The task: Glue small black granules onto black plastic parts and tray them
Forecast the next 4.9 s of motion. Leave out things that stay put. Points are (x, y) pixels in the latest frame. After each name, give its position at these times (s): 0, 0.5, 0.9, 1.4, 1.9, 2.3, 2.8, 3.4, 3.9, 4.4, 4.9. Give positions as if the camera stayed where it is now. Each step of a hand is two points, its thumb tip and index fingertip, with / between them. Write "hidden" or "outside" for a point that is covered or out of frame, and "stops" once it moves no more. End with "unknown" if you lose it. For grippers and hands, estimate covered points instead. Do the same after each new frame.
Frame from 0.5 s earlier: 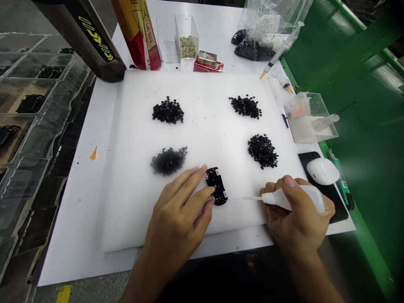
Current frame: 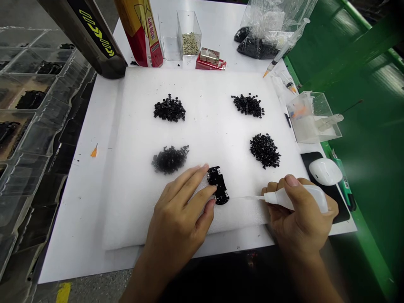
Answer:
white glue bottle with thin nozzle: (294, 199) (302, 200) (284, 198) (283, 198) (297, 165) (305, 144) (302, 146) stops
small black granule: hidden hidden hidden hidden hidden hidden hidden (264, 173) (263, 173) (227, 205) (226, 203)
right hand: (283, 177)/(293, 206) (291, 178)/(308, 212) (273, 177)/(282, 202) (271, 178)/(276, 194) unknown

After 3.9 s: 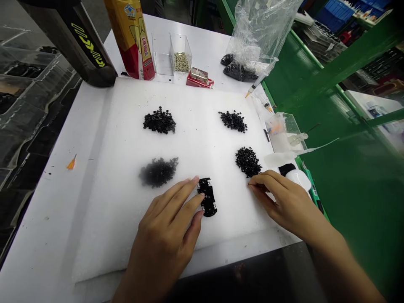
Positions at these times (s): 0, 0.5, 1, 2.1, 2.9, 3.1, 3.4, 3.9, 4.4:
black plastic toy car chassis: (207, 197) (206, 198) (205, 197) (205, 197) (195, 222) stops
small black granule: (248, 184) (215, 218) (214, 216) hidden hidden hidden hidden hidden hidden
small black granule: hidden hidden hidden hidden (170, 178) (174, 180) (178, 204) (181, 219) (182, 220)
left hand: (197, 209)/(206, 195) (197, 209)/(207, 195) (196, 210)/(208, 195) (196, 212)/(207, 197) (175, 219)/(179, 240) (164, 208)/(172, 213) (170, 212)/(179, 198) (168, 226)/(179, 217) (177, 220)/(187, 229)
right hand: (255, 187)/(249, 185) (228, 221)/(217, 216) (227, 219)/(215, 214) (234, 222)/(223, 214) (176, 181)/(172, 182) (180, 184)/(177, 184) (185, 205)/(184, 214) (189, 222)/(184, 228) (204, 243)/(182, 231)

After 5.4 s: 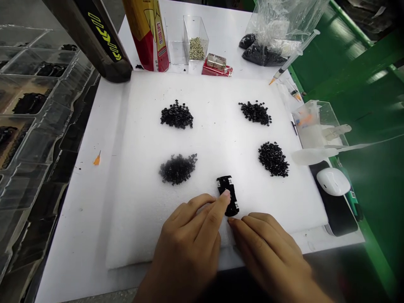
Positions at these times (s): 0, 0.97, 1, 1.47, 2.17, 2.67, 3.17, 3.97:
thin dark metal pick: (359, 120) (359, 120) (359, 120) (359, 120) (359, 120) (360, 123) (295, 216) (270, 216)
left hand: (213, 218)/(233, 194) (213, 225)/(233, 218) (214, 225)/(234, 218) (220, 230)/(234, 218) stops
right hand: (244, 230)/(231, 222) (252, 211)/(246, 202) (252, 211)/(246, 202) (247, 211)/(242, 205) (387, 120)/outside (384, 117)/(389, 106) (308, 212)/(344, 202) (273, 209)/(291, 206)

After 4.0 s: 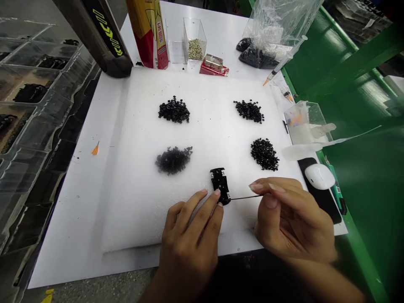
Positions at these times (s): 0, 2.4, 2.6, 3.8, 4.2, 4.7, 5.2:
thin dark metal pick: (254, 197) (345, 122) (345, 122) (345, 122) (345, 122) (345, 122) hidden
small black granule: hidden hidden (246, 119) (242, 186) (243, 187) (231, 200) (228, 199)
left hand: (208, 217)/(225, 206) (203, 217)/(221, 207) (205, 214)/(221, 207) (205, 218)/(224, 207) (207, 216)/(226, 205) (209, 214)/(223, 196) (209, 214)/(220, 194)
right hand: (259, 195)/(269, 183) (260, 123)/(252, 123) (252, 120)/(246, 120) (253, 193)/(246, 187) (251, 189)/(245, 193) (239, 205)/(233, 203) (246, 210)/(227, 202)

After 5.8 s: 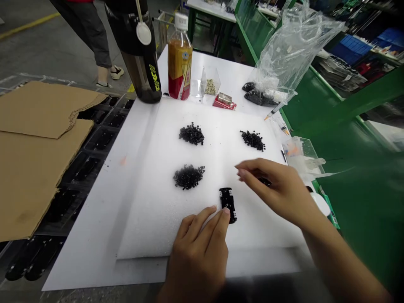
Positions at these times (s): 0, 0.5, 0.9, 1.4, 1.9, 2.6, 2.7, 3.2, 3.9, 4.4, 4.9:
white glue bottle with thin nozzle: (307, 178) (307, 178) (307, 178) (307, 178) (307, 178) (307, 178) (307, 178) (307, 178) (307, 178) (307, 178) (319, 195)
black plastic toy car chassis: (228, 205) (227, 206) (227, 206) (227, 206) (227, 206) (228, 205) (228, 204) (227, 203) (228, 204) (230, 206) (227, 214)
small black granule: hidden hidden hidden (199, 148) (238, 190) (242, 208) (233, 221) (226, 219) (226, 221) hidden hidden
left hand: (215, 230)/(231, 213) (211, 231)/(222, 236) (203, 236)/(215, 243) (207, 230)/(217, 239) (208, 227)/(220, 233) (212, 227)/(222, 205) (210, 225)/(223, 202) (211, 225)/(220, 199) (212, 226)/(225, 204) (216, 212)/(242, 193) (220, 223)/(233, 207)
right hand: (240, 173)/(235, 171) (208, 148)/(203, 147) (209, 146)/(206, 147) (203, 150)/(200, 151) (245, 192)/(243, 196) (246, 211)/(242, 213) (241, 224)/(234, 223) (238, 232)/(224, 222) (242, 238)/(230, 223) (306, 208)/(320, 201) (329, 185)/(320, 174)

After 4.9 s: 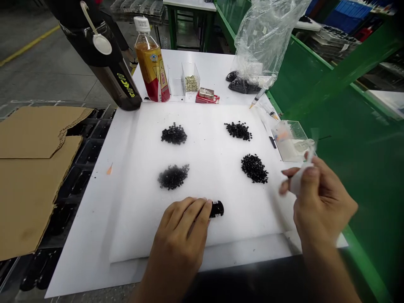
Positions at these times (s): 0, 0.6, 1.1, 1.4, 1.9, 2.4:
white glue bottle with thin nozzle: (300, 178) (283, 203) (275, 202) stops
left hand: (204, 219)/(214, 202) (210, 212)/(219, 206) stops
right hand: (307, 168)/(301, 157) (277, 185)/(285, 211) (267, 186)/(279, 212) (267, 185)/(273, 206) (268, 185)/(273, 203) (269, 185)/(276, 210)

